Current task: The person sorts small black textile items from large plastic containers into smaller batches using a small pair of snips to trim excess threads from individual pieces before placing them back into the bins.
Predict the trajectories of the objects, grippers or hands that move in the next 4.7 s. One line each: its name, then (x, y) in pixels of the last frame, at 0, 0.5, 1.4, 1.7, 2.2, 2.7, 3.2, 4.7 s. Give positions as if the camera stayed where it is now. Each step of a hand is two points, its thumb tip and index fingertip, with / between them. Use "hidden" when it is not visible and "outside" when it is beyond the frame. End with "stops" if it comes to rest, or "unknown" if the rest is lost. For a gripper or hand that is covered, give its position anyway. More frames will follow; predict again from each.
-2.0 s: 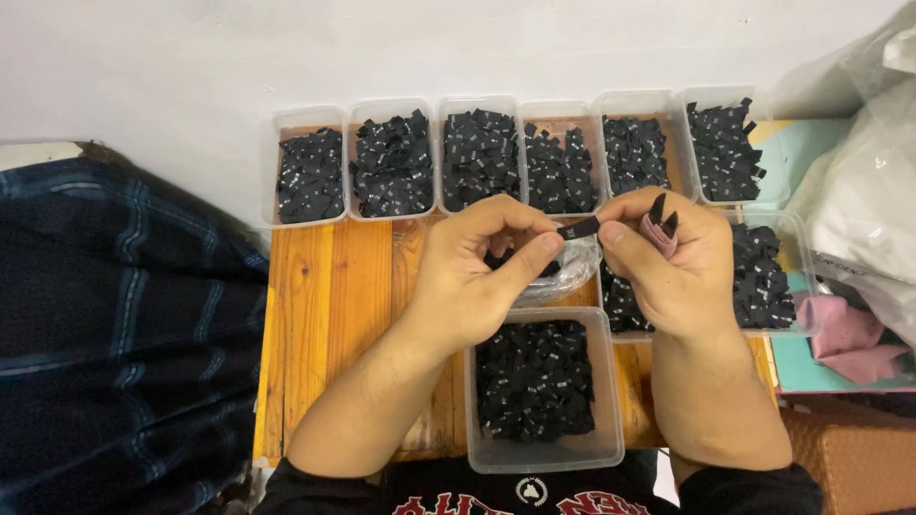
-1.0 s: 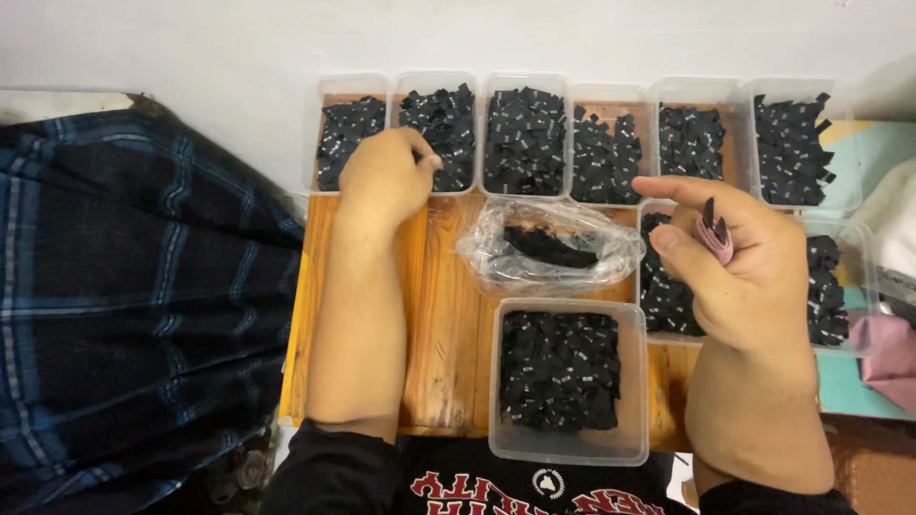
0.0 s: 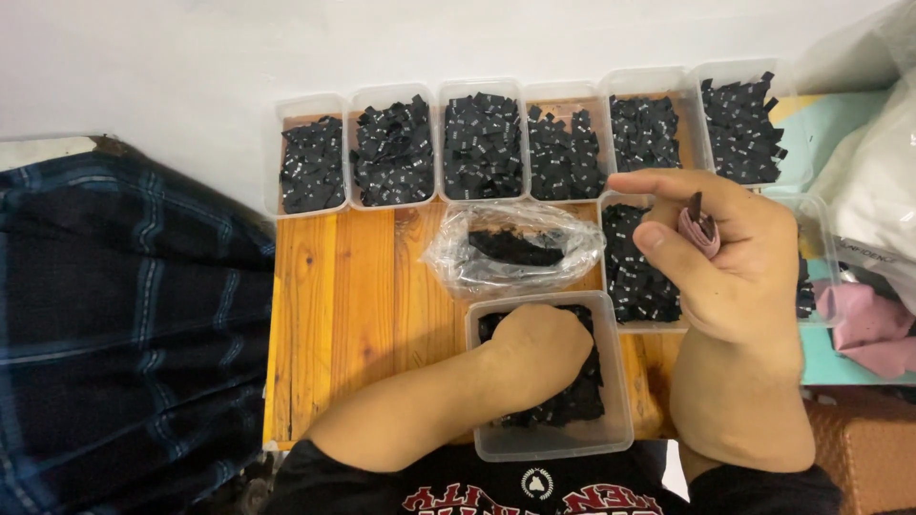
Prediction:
pink-handled thread snips: (698, 229) (703, 226) (678, 245) (658, 242) (658, 248) (663, 245) (656, 245) (641, 245)
small black fabric label: hidden hidden (566, 269) (559, 236) (577, 244) (578, 245) (579, 255) (597, 260)
left hand: (547, 352)/(545, 374) (531, 344)/(526, 372) (562, 262)/(576, 261) (548, 238)/(563, 214) (557, 247)/(566, 235) (552, 248)/(554, 246) (548, 252)/(566, 254) (574, 298)/(524, 277)
right hand: (638, 221)/(626, 182) (644, 217)/(633, 181) (611, 244)/(601, 210) (589, 245)/(595, 234) (595, 245)/(600, 244) (603, 242)/(605, 240) (595, 245)/(599, 245) (596, 252)/(589, 263)

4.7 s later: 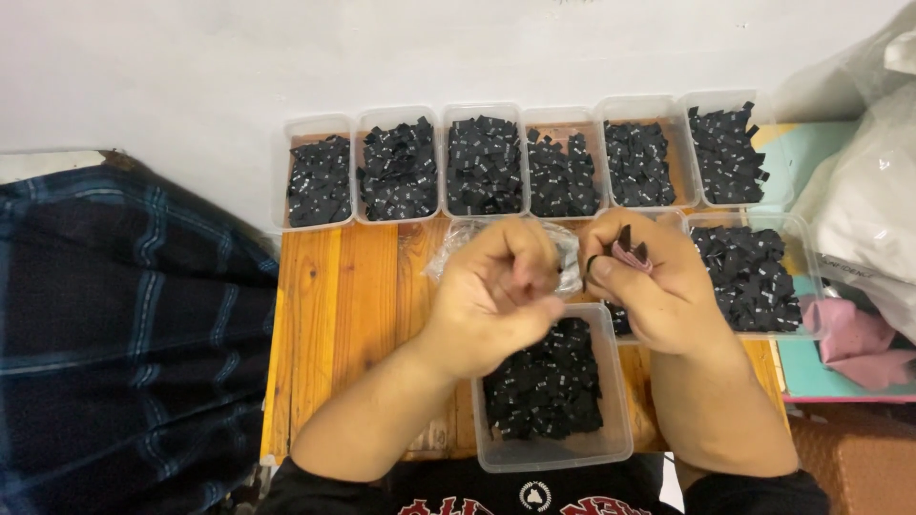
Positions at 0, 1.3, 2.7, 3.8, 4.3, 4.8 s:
pink-handled thread snips: (631, 253) hidden (651, 255) (598, 279) stops
small black fabric label: (591, 267) (566, 245) (571, 255) (524, 252) stops
left hand: (571, 301)/(525, 281) (559, 251)/(566, 236) (571, 265)/(571, 242) (516, 247)/(520, 262) (519, 252)/(526, 261) (520, 250)/(527, 259)
right hand: (590, 260)/(584, 271) outside (592, 250)/(591, 252) (575, 281)/(576, 249) (571, 283)/(575, 250) (576, 273)/(582, 245)

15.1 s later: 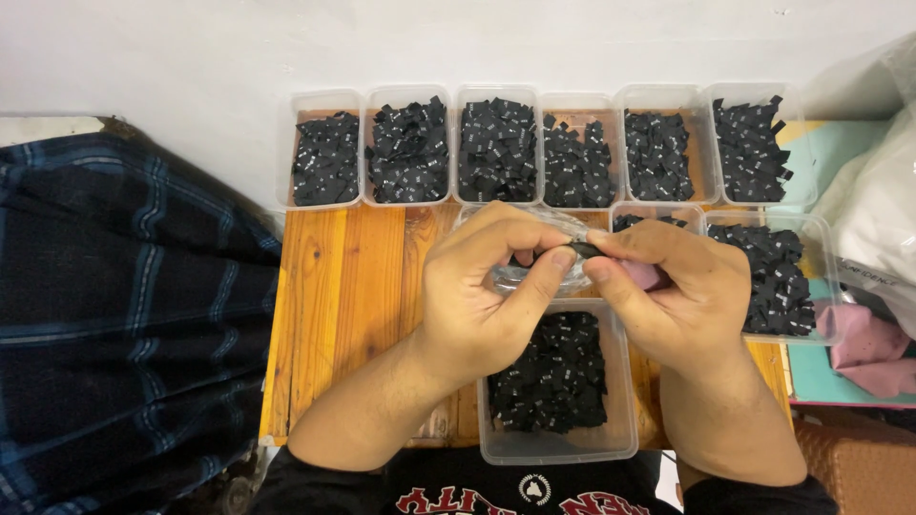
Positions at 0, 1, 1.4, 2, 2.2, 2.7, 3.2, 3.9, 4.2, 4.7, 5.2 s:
pink-handled thread snips: (628, 269) (627, 268) (626, 268) (639, 245) (650, 245) (644, 245) (636, 244) (646, 245) (660, 242) (659, 245) (652, 252)
small black fabric label: (565, 246) (563, 247) (567, 247) (563, 231) (566, 230) (560, 239) (570, 239) (582, 238) (586, 237) (576, 250) (574, 252)
left hand: (568, 250)/(568, 254) (567, 250)/(567, 256) (569, 250)/(569, 256) (561, 240)/(569, 215) (564, 241)/(572, 211) (560, 236)/(566, 236) (567, 242)/(564, 230) (580, 247)/(588, 233) (582, 251)/(589, 245) (584, 259)/(590, 241) (583, 263)/(576, 248)
right hand: (591, 261)/(603, 237) (590, 261)/(602, 239) (588, 258)/(598, 242) (600, 248)/(612, 207) (600, 239)/(612, 215) (594, 236)/(601, 221) (587, 243)/(591, 228) (590, 247)/(592, 245) (604, 243)/(607, 239) (603, 246)/(602, 243) (595, 255)/(602, 252)

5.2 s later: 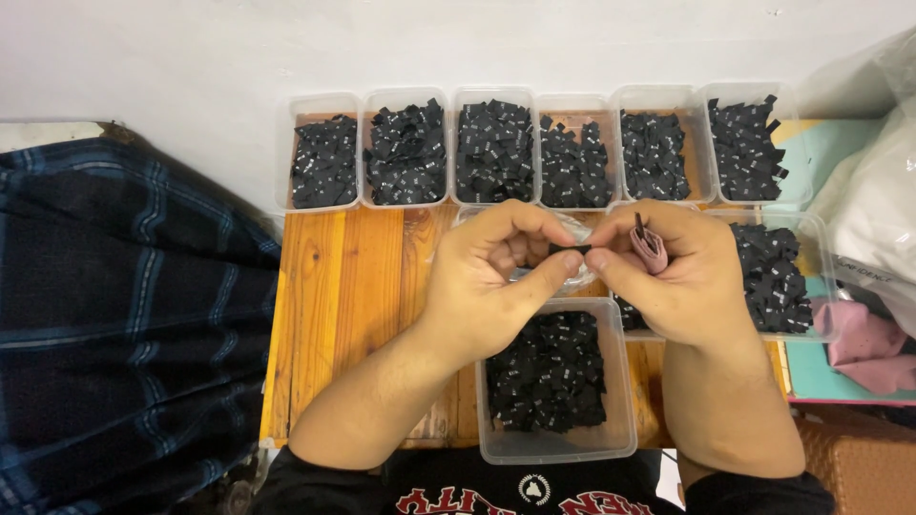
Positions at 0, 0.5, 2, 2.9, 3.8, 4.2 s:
pink-handled thread snips: (648, 248) (649, 251) (604, 258) stops
small black fabric label: (571, 249) (570, 248) (556, 235) stops
left hand: (580, 259)/(573, 244) (581, 264)/(585, 239) (552, 242)/(556, 234) stops
right hand: (592, 252)/(598, 249) (592, 255)/(598, 257) (589, 263)/(574, 250) (584, 262)/(569, 251) (588, 263)/(573, 249) (588, 262)/(579, 264)

